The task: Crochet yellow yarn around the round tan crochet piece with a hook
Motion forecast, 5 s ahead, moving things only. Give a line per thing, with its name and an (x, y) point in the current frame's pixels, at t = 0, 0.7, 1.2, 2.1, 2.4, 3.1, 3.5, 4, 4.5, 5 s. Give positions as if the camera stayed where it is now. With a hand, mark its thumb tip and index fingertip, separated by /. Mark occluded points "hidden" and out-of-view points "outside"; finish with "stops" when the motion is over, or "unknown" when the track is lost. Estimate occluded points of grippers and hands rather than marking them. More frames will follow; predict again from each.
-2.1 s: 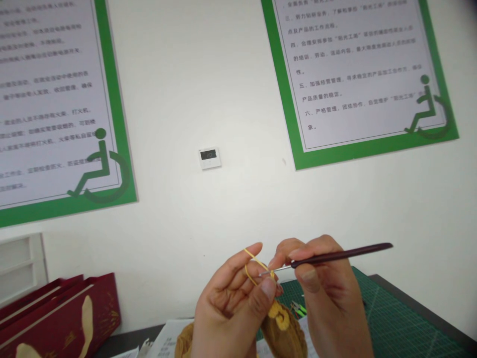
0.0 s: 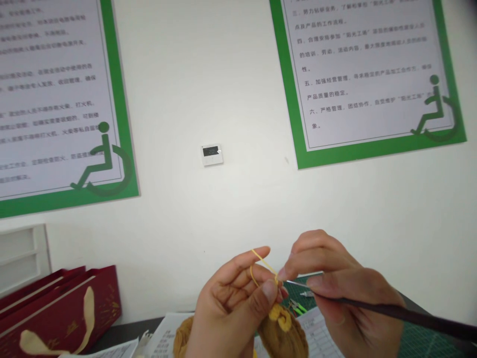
crochet hook with maroon handle: (376, 309) (284, 288) (322, 247) (316, 272) (323, 322) (294, 286) (320, 254) (311, 252) (318, 246) (351, 266)
round tan crochet piece: (283, 333) (276, 332) (272, 323) (272, 312) (282, 316) (296, 341) (273, 339) (277, 320) (272, 320) (273, 318)
yellow yarn strand: (259, 257) (252, 253) (250, 253) (241, 251) (260, 255) (270, 257) (260, 264) (253, 257) stops
left hand: (285, 280)/(268, 252) (279, 275)/(259, 246) (275, 271)/(257, 247) (269, 263)/(249, 241) (288, 281)/(267, 245) (296, 288)/(277, 250) (281, 291)/(269, 258) (276, 273)/(259, 250) (275, 271)/(260, 252) (271, 269)/(258, 253)
right hand: (317, 298)/(311, 293) (285, 286)/(281, 298) (311, 241)/(301, 259) (281, 268)/(281, 267) (294, 288)/(288, 284) (287, 288)/(285, 298) (322, 248)/(311, 264) (290, 260)/(291, 260) (305, 256)/(300, 256) (304, 275)/(300, 273)

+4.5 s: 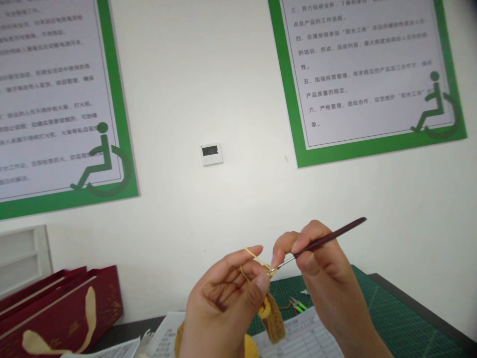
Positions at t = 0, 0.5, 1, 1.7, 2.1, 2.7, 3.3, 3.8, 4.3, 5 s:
crochet hook with maroon handle: (317, 244) (350, 263) (343, 325) (356, 282) (297, 246) (324, 278) (338, 262) (339, 260) (292, 245) (309, 241)
round tan crochet piece: (271, 318) (272, 316) (276, 318) (273, 310) (272, 302) (274, 309) (277, 338) (275, 335) (276, 317) (273, 310)
yellow yarn strand: (252, 255) (250, 254) (250, 251) (248, 248) (251, 250) (246, 249) (256, 260) (256, 264) (259, 266) (253, 255)
left hand: (274, 269)/(260, 251) (270, 267)/(257, 251) (267, 271)/(254, 245) (271, 268)/(253, 243) (274, 264)/(260, 248) (274, 265)/(253, 243) (280, 288)/(266, 253) (275, 288)/(265, 260) (280, 280)/(271, 269) (278, 272)/(261, 256)
right hand: (304, 253)/(299, 254) (303, 273)/(299, 271) (286, 282)/(284, 305) (306, 269)/(298, 272) (278, 242)/(279, 260) (277, 267)/(276, 269) (315, 268)/(306, 272) (315, 267)/(305, 269) (288, 238)/(287, 270) (302, 245)/(293, 251)

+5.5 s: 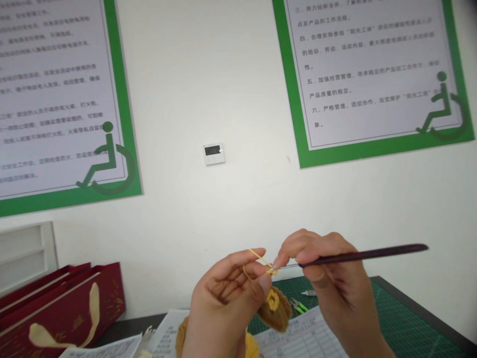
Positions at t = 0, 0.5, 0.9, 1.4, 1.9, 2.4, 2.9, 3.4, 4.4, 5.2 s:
crochet hook with maroon handle: (347, 258) (327, 312) (337, 305) (289, 245) (294, 246) (290, 295) (332, 253) (311, 259) (305, 228) (292, 236)
round tan crochet piece: (275, 308) (278, 316) (268, 306) (268, 297) (270, 296) (270, 314) (269, 330) (273, 308) (299, 269) (293, 286)
yellow yarn strand: (256, 255) (255, 253) (248, 247) (252, 253) (247, 251) (254, 249) (264, 266) (255, 252) (221, 269) (220, 268)
left hand: (277, 272)/(261, 254) (275, 274)/(261, 248) (269, 266)/(252, 243) (275, 265)/(263, 251) (268, 264)/(254, 247) (282, 272)/(260, 246) (282, 292)/(272, 266) (278, 269)/(263, 253) (128, 276)/(164, 312) (171, 252)/(186, 295)
right hand: (309, 265)/(300, 264) (288, 291)/(282, 292) (290, 274)/(283, 278) (279, 238)/(282, 263) (284, 238)/(288, 262) (279, 278)/(271, 301) (326, 256)/(312, 267) (281, 263)/(277, 263) (307, 219)/(302, 231) (295, 226)/(291, 238)

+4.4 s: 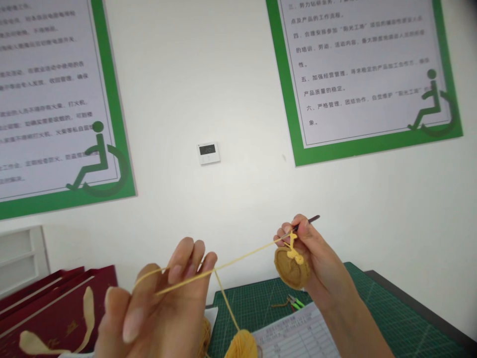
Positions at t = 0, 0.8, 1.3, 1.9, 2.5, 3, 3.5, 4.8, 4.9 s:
crochet hook with maroon handle: (298, 227) (285, 235) (285, 235) (291, 244) (298, 245) (316, 243) (351, 304) (351, 291) (307, 309)
round tan crochet piece: (291, 267) (286, 285) (281, 288) (271, 308) (263, 298) (261, 303) (259, 304) (258, 300) (256, 300)
yellow yarn strand: (212, 271) (210, 270) (225, 227) (226, 234) (219, 238) (222, 239) (224, 240) (202, 239) (200, 241)
left hand: (114, 282)/(152, 317) (159, 256)/(174, 299) (232, 239)/(219, 212) (272, 261)/(224, 219) (268, 265)/(215, 222) (267, 270)/(219, 226) (264, 266)/(223, 230) (261, 260)/(196, 221) (261, 258)/(192, 222)
right hand: (299, 217)/(295, 229) (287, 225)/(284, 237) (287, 229)/(282, 240) (282, 245)/(275, 252) (291, 246)/(281, 253) (307, 249)/(293, 255) (293, 296)/(289, 300) (293, 272)/(285, 270) (277, 281)/(269, 286)

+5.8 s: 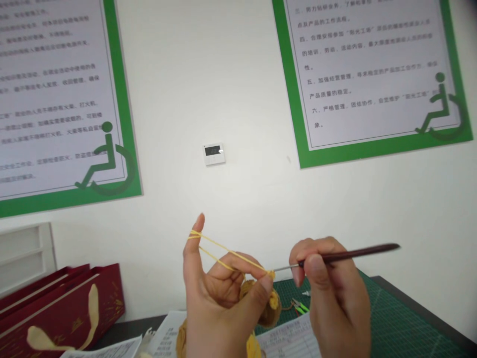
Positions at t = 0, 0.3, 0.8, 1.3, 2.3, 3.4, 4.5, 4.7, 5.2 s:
crochet hook with maroon handle: (335, 257) (286, 250) (302, 257) (309, 263) (303, 254) (314, 242) (346, 300) (307, 314) (321, 244)
round tan crochet piece: (266, 304) (268, 307) (266, 307) (273, 316) (273, 338) (273, 305) (280, 298) (272, 299) (266, 313)
yellow yarn strand: (209, 240) (225, 237) (216, 238) (224, 238) (242, 244) (235, 240) (232, 243) (229, 245) (218, 238)
left hand: (269, 265)/(198, 219) (267, 262)/(221, 219) (268, 265)/(212, 220) (272, 270)/(221, 223) (282, 307)/(242, 221) (271, 273)/(233, 228) (278, 272)/(231, 231) (275, 268)/(227, 231) (270, 267)/(215, 221)
right hand: (312, 254)/(300, 265) (281, 243)/(283, 271) (279, 258)/(277, 263) (282, 265)/(276, 267) (300, 240)/(293, 267) (311, 248)/(297, 256) (299, 283)/(293, 279) (277, 283)/(276, 288) (305, 241)/(293, 254)

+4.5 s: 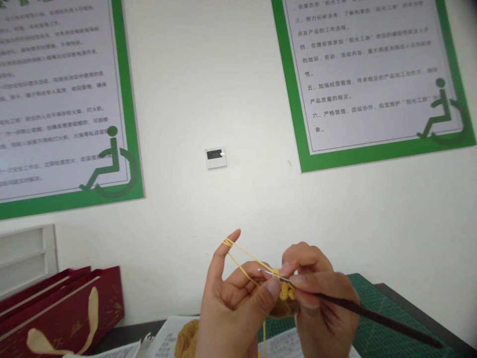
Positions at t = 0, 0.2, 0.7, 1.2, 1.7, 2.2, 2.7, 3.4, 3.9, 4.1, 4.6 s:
crochet hook with maroon handle: (350, 306) (311, 319) (325, 250) (296, 254) (315, 270) (333, 293) (310, 259) (309, 252) (314, 246) (318, 246) (348, 260)
round tan crochet piece: (283, 303) (275, 304) (270, 319) (275, 310) (274, 318) (285, 337) (283, 347) (289, 310) (272, 324) (267, 325) (267, 325)
yellow yarn strand: (236, 247) (232, 248) (222, 242) (233, 240) (233, 245) (238, 248) (251, 251) (242, 241) (243, 242) (243, 244) (245, 246)
left hand: (281, 276)/(234, 234) (279, 273)/(230, 234) (273, 272)/(219, 224) (272, 267)/(232, 226) (280, 278)/(233, 231) (293, 302)/(238, 227) (293, 312)/(254, 228) (288, 283)/(241, 226) (282, 282)/(244, 231) stops
right hand: (303, 288)/(297, 284) (281, 288)/(280, 293) (308, 245)/(297, 259) (282, 246)/(284, 266) (290, 268)/(287, 273) (303, 301)/(292, 299) (312, 248)/(303, 272) (290, 256)/(290, 259) (303, 253)/(296, 259) (308, 253)/(300, 256) (318, 270)/(310, 273)

